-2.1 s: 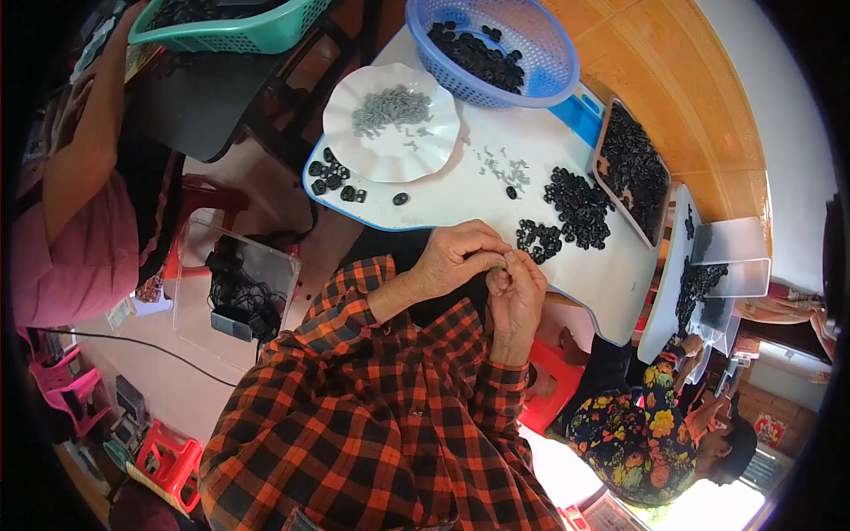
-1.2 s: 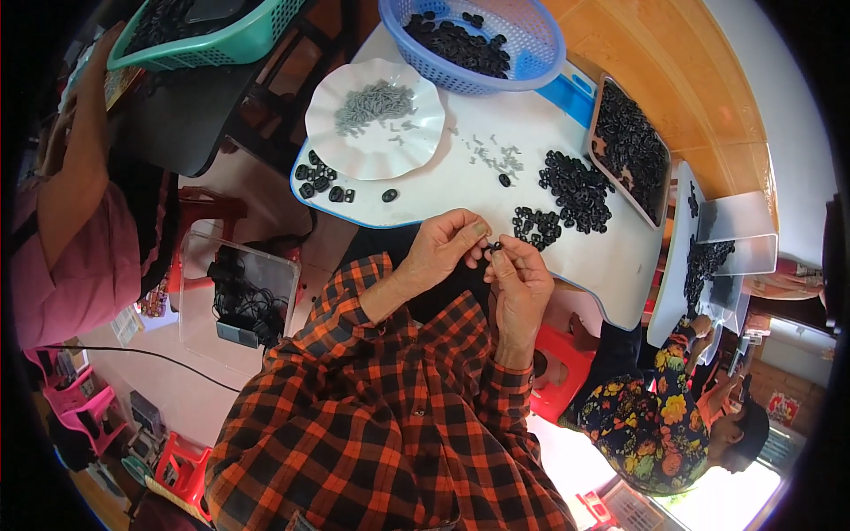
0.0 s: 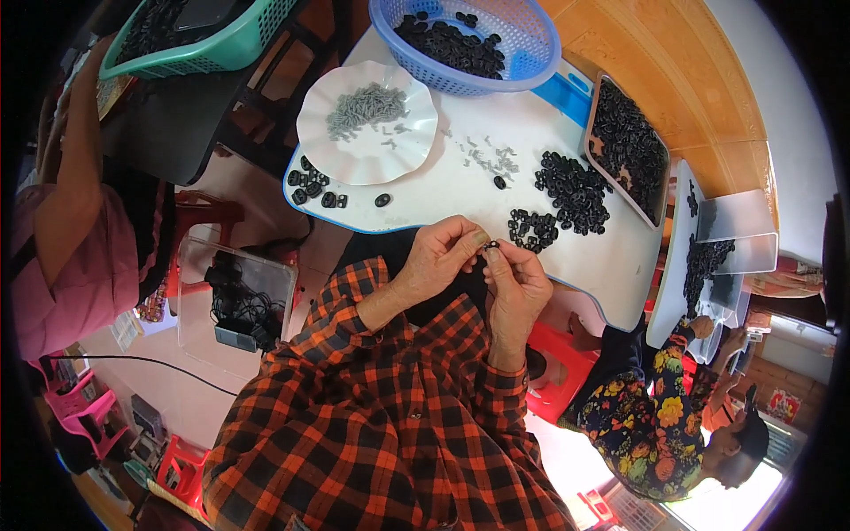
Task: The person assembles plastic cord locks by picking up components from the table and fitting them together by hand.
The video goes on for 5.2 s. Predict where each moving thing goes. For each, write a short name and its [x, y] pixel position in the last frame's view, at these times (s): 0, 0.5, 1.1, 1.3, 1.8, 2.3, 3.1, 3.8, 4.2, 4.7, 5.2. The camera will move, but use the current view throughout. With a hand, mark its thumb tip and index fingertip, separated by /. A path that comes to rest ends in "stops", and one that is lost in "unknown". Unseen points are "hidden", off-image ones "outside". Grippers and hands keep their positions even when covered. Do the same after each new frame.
black oval cord lock housing: [499, 182] [499, 182] [499, 182] [499, 182] [499, 182] [499, 182] [499, 182] [498, 193] [498, 224] [495, 243] [493, 242]
small black cord lock plunger: [493, 244] [492, 247] [493, 245] [490, 246] [490, 246] [492, 246] [500, 247] [504, 251] stops
small gray spring: [485, 246] [484, 245] [484, 245] [483, 246] [483, 248] [485, 247] hidden hidden [504, 251] stops
left hand: [479, 235]/[484, 244] [483, 237]/[480, 245] [480, 236]/[480, 240] [480, 233]/[479, 241] [480, 236]/[479, 243] [479, 237]/[479, 241] [489, 225]/[490, 223] [496, 196]/[491, 186] [494, 228]/[506, 214] [490, 253]/[504, 229] [490, 250]/[495, 233]
right hand: [495, 253]/[499, 244] [492, 254]/[497, 248] [496, 253]/[500, 243] [491, 256]/[497, 247] [491, 253]/[495, 246] [495, 254]/[497, 245] [501, 251]/[504, 246] [506, 256]/[507, 252] [518, 255]/[517, 251] stops

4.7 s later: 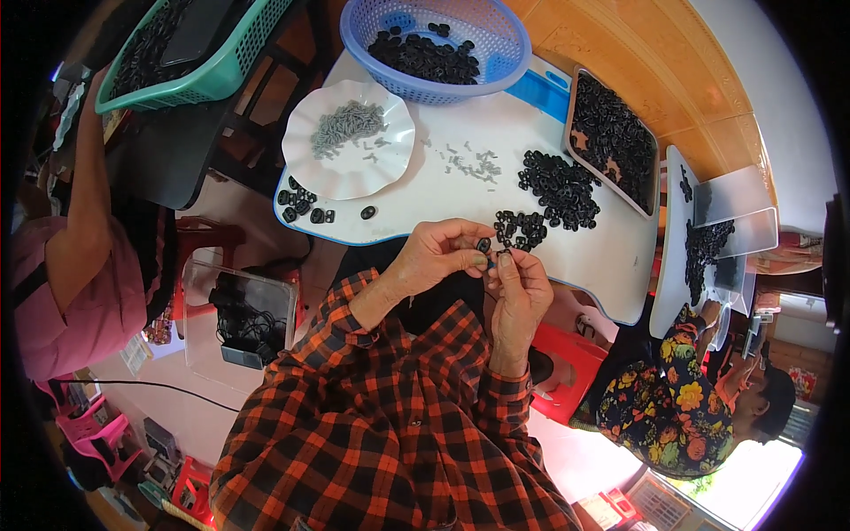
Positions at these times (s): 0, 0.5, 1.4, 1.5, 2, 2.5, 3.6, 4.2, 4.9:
left hand: [479, 255]/[492, 231] [479, 253]/[484, 236] [482, 260]/[490, 242] [481, 260]/[490, 241] [476, 259]/[479, 237] [474, 260]/[479, 237] [476, 271]/[482, 251] stops
right hand: [508, 257]/[508, 253] [503, 258]/[503, 254] [507, 254]/[508, 250] [507, 255]/[507, 249] [500, 258]/[499, 255] [491, 262]/[491, 257] stops

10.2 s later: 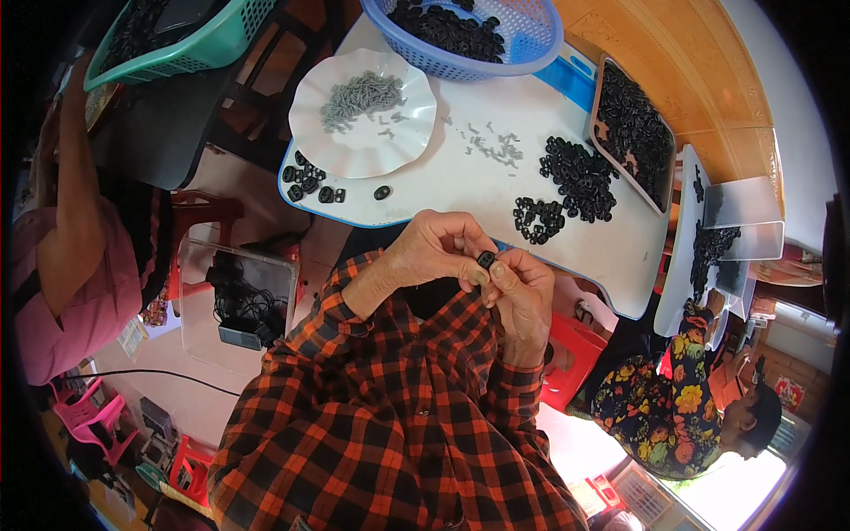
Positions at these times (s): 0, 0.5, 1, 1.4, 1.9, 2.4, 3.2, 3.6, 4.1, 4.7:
black oval cord lock housing: [486, 259] [488, 259] [486, 266] [484, 267] [485, 274] [492, 265] [481, 156] hidden hidden hidden
left hand: [484, 273]/[491, 251] [488, 276]/[494, 251] [483, 281]/[490, 257] [482, 281]/[489, 260] [484, 290]/[489, 271] [490, 277]/[497, 258] [484, 172]/[491, 149] [477, 77]/[475, 65] [497, 175]/[495, 172] [491, 254]/[488, 253]
right hand: [498, 266]/[494, 268] [502, 260]/[496, 269] [498, 270]/[496, 272] [494, 270]/[495, 271] [493, 272]/[497, 280] [508, 265]/[499, 268] [495, 262]/[489, 264] [490, 266]/[485, 267] [483, 265]/[480, 268] [514, 255]/[512, 249]

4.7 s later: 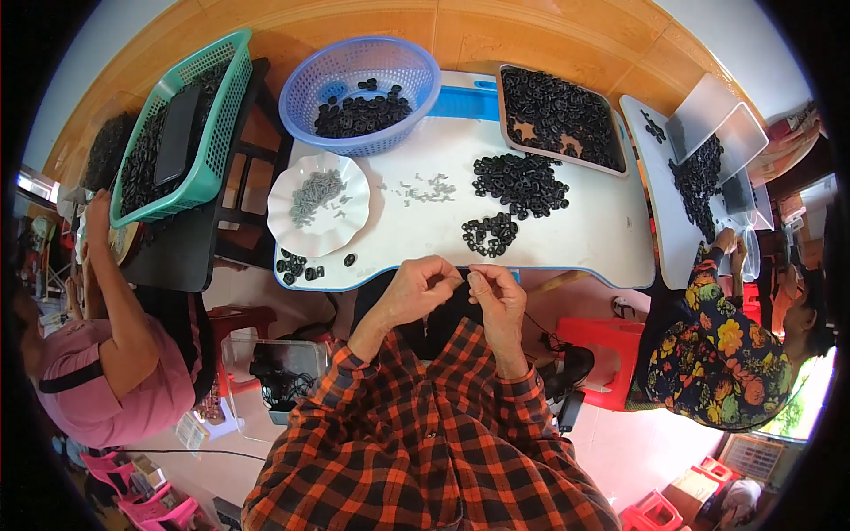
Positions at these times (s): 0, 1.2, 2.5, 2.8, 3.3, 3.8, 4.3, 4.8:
small gray spring: [464, 269] [465, 271] [462, 269] [461, 269] [455, 266] [451, 259] stops
small black cord lock plunger: hidden hidden [483, 249] [480, 253] [463, 268] [452, 260] stops
left hand: [456, 281]/[456, 281] [459, 273]/[464, 278] [453, 268]/[462, 273] [450, 269]/[458, 271] [449, 264]/[455, 263] [442, 260]/[448, 257] [436, 257]/[448, 258] [434, 256]/[450, 261]
right hand: [476, 274]/[474, 270] [507, 254]/[516, 241] [489, 258]/[490, 251] [487, 258]/[488, 253] [472, 271]/[471, 257] [453, 268]/[452, 261] [466, 261]/[464, 255] [459, 265]/[458, 255]

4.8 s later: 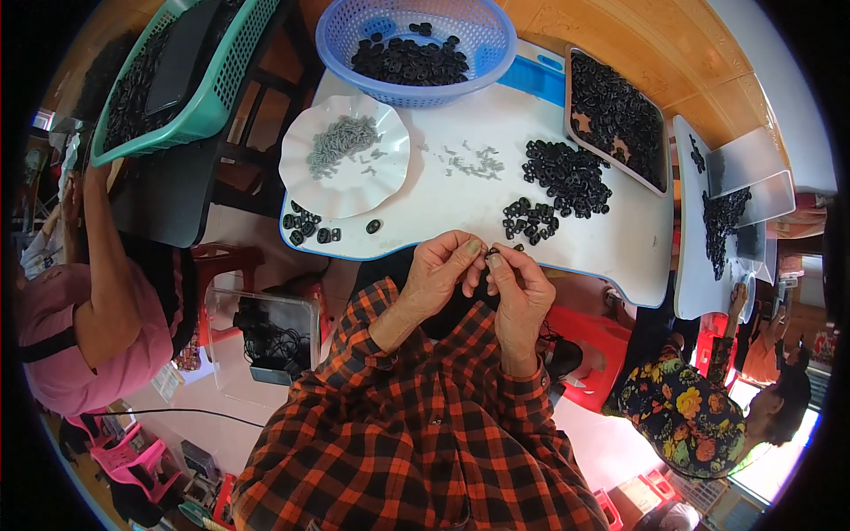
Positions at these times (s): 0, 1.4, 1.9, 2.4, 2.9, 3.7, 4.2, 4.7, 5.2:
small gray spring: [483, 247] hidden [484, 254] [485, 256] [492, 258] hidden hidden [515, 262] [502, 259]
small black cord lock plunger: [493, 251] [490, 255] [490, 256] [490, 256] [503, 260] [533, 269] [531, 267] [522, 263] [510, 259]
black oval cord lock housing: hidden hidden hidden hidden hidden [523, 210] [517, 227] [498, 241] [484, 246]
left hand: [470, 242]/[484, 249] [477, 251]/[482, 260] [476, 250]/[480, 256] [478, 251]/[480, 257] [483, 250]/[485, 254] [522, 237]/[531, 223] [515, 239]/[518, 221] [495, 251]/[505, 228] [476, 250]/[490, 233]
right hand: [496, 259]/[496, 247] [492, 264]/[493, 257] [495, 264]/[496, 251] [493, 265]/[494, 258] [504, 266]/[504, 264] [536, 272]/[533, 270] [532, 269]/[529, 268] [524, 268]/[521, 264] [510, 264]/[510, 259]

